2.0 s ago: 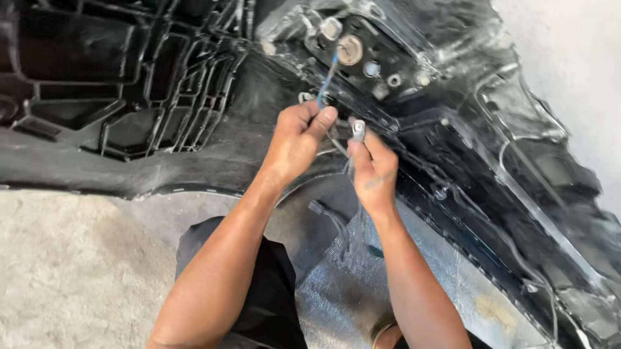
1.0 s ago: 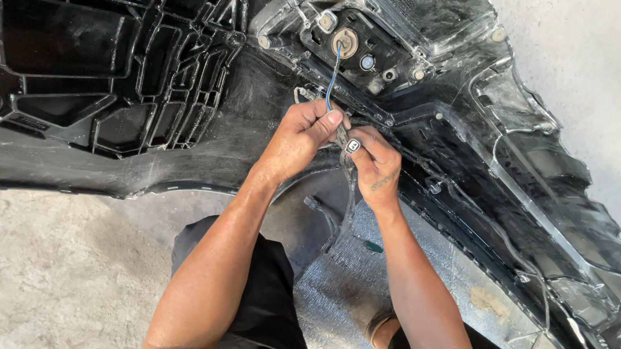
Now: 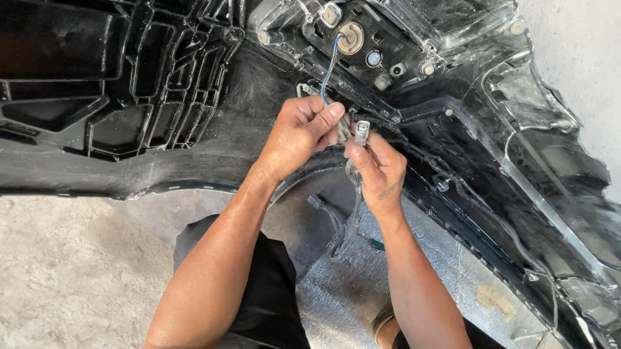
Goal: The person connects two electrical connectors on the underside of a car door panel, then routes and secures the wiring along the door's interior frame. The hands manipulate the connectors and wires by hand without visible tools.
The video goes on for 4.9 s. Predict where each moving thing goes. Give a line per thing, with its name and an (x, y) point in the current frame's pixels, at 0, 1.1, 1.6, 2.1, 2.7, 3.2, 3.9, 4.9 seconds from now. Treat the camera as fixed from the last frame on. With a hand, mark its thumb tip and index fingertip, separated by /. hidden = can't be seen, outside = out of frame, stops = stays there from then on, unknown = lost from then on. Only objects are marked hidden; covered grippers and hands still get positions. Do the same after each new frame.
gray socket connector with blue wire: (343, 126) (339, 122) (332, 118) (319, 115) (321, 113) (318, 111) (329, 114) (312, 109)
white plug on gray harness cable: (362, 132) (353, 149) (351, 144) (342, 139) (341, 139) (338, 131) (338, 131) (347, 131)
left hand: (340, 105)/(340, 130) (335, 101)/(342, 122) (322, 95)/(336, 113) (312, 92)/(323, 108) (313, 90)/(325, 109) (311, 87)/(319, 109) (325, 92)/(325, 115) (304, 88)/(313, 107)
right hand: (354, 145)/(351, 135) (349, 155)/(340, 140) (347, 153)/(340, 136) (338, 149)/(332, 133) (337, 146)/(330, 133) (337, 143)/(328, 128) (338, 140)/(331, 130) (344, 147)/(338, 134)

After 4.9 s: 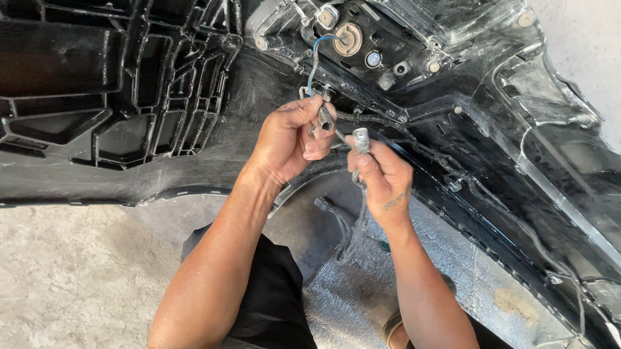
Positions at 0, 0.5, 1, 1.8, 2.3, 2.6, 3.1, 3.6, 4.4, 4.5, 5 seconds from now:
gray socket connector with blue wire: (324, 119) (309, 116) (301, 106) (333, 125) (337, 126) (334, 120) (332, 114) (328, 116) (335, 115) (328, 110) (347, 117)
white plug on gray harness cable: (361, 140) (337, 123) (407, 110) (344, 140) (345, 138) (341, 130) (340, 127) (335, 128) (344, 126) (346, 125) (355, 124)
left hand: (316, 98)/(326, 116) (311, 103)/(302, 117) (307, 105)/(297, 117) (331, 106)/(327, 126) (337, 109)/(334, 128) (332, 106)/(332, 125) (324, 96)/(331, 115) (323, 99)/(328, 119) (327, 99)/(331, 121) (328, 98)/(330, 124) (357, 122)/(361, 135)
right hand: (359, 156)/(352, 142) (345, 132)/(344, 137) (385, 133)/(377, 143) (350, 148)/(340, 138) (350, 145)/(338, 140) (345, 138)/(336, 144) (345, 138)/(338, 134) (341, 137)/(338, 142) (336, 125)/(336, 99) (335, 108)/(328, 96) (347, 102)/(329, 89)

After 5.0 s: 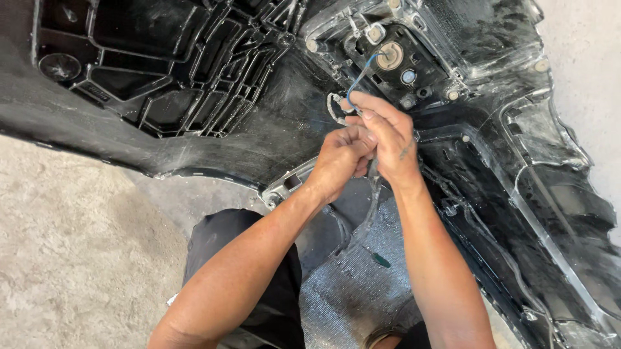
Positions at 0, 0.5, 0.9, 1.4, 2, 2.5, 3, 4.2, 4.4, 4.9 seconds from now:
gray socket connector with blue wire: (367, 126) (382, 121) (379, 116) hidden hidden (359, 112) (345, 110) (355, 125) stops
white plug on gray harness cable: (373, 134) (381, 134) hidden hidden hidden (367, 125) (351, 122) (399, 183) (400, 185) (395, 187)
left hand: (375, 133)/(376, 146) (379, 133)/(374, 149) (369, 120)/(369, 114) (371, 102)/(365, 116) (369, 106)/(370, 110) (351, 87)/(356, 103) (342, 85)/(348, 103) (356, 101)/(361, 121) stops
right hand: (371, 111)/(354, 97) (399, 89)/(367, 101) (392, 93)/(372, 110) (384, 94)/(373, 116) (384, 98)/(373, 119) (387, 121)/(375, 102) (354, 135)/(343, 138) (399, 187)/(385, 179) (399, 189)/(386, 182) (401, 192)/(384, 184)

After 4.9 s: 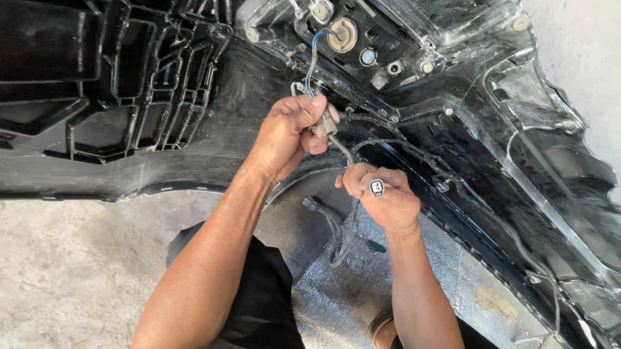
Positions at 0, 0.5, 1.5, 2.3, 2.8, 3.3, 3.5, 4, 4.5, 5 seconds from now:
gray socket connector with blue wire: (325, 123) (333, 125) (344, 127) (344, 126) (340, 129) (349, 132) (351, 136) (352, 134) (348, 128) (345, 126)
white plug on gray harness cable: (377, 188) (373, 162) (373, 178) (354, 135) (348, 137) (362, 141) (363, 146) (373, 158) (374, 154) (358, 135)
left hand: (320, 96)/(331, 117) (327, 99)/(334, 123) (341, 109)/(340, 122) (342, 114)/(344, 123) (338, 115)/(341, 125) (346, 118)/(353, 129) (348, 121)/(355, 132) (349, 121)/(355, 130) (348, 117)/(349, 120) (339, 109)/(347, 119)
right hand: (385, 193)/(364, 186) (380, 177)/(360, 167) (374, 180)/(360, 172) (360, 145)/(351, 127) (358, 144)/(350, 135) (378, 147)/(355, 143) (380, 148)/(359, 145) (382, 158)/(366, 151) (385, 155)/(368, 151) (372, 138)/(359, 128)

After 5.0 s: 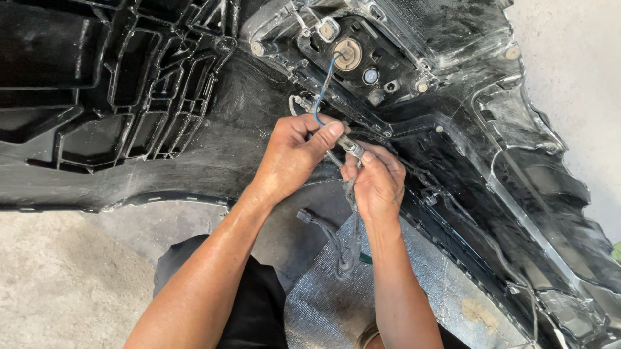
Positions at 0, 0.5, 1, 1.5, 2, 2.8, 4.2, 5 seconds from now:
gray socket connector with blue wire: (344, 142) (341, 141) (336, 141) (335, 136) (335, 142) (323, 138) (322, 143) (325, 134)
white plug on gray harness cable: (355, 150) (353, 149) (344, 148) (345, 145) (344, 150) (339, 148) (333, 153) (336, 144)
left hand: (339, 125)/(346, 135) (336, 127)/(338, 135) (337, 130)/(338, 143) (329, 122)/(322, 141) (331, 128)/(330, 144) (316, 116)/(315, 145) (315, 117)/(321, 144) (319, 107)/(321, 134)
right hand: (369, 154)/(356, 143) (364, 154)/(351, 142) (354, 154)/(346, 142) (352, 152)/(349, 136) (352, 156)/(346, 141) (341, 155)/(342, 138) (336, 155)/(332, 144) (333, 152)/(333, 134)

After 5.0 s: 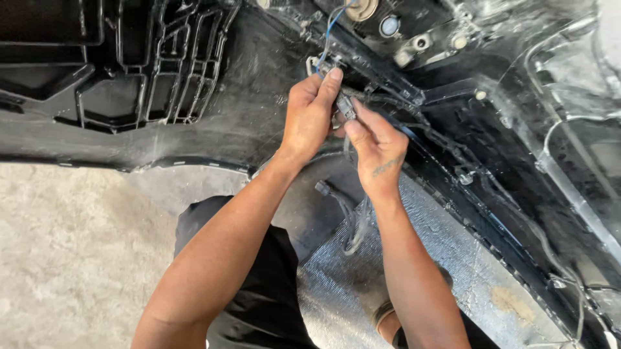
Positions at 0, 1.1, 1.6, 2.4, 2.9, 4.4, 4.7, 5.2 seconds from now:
gray socket connector with blue wire: (341, 100) (305, 72) hidden hidden hidden hidden hidden hidden
white plug on gray harness cable: (347, 110) (401, 160) (401, 160) hidden hidden hidden hidden hidden
left hand: (336, 70)/(338, 101) (207, 91)/(214, 102) (218, 232)/(209, 226) unknown
right hand: (349, 120)/(351, 100) (442, 130)/(455, 110) (428, 218)/(427, 207) (356, 209)/(355, 204) (461, 261)/(451, 244) outside outside outside

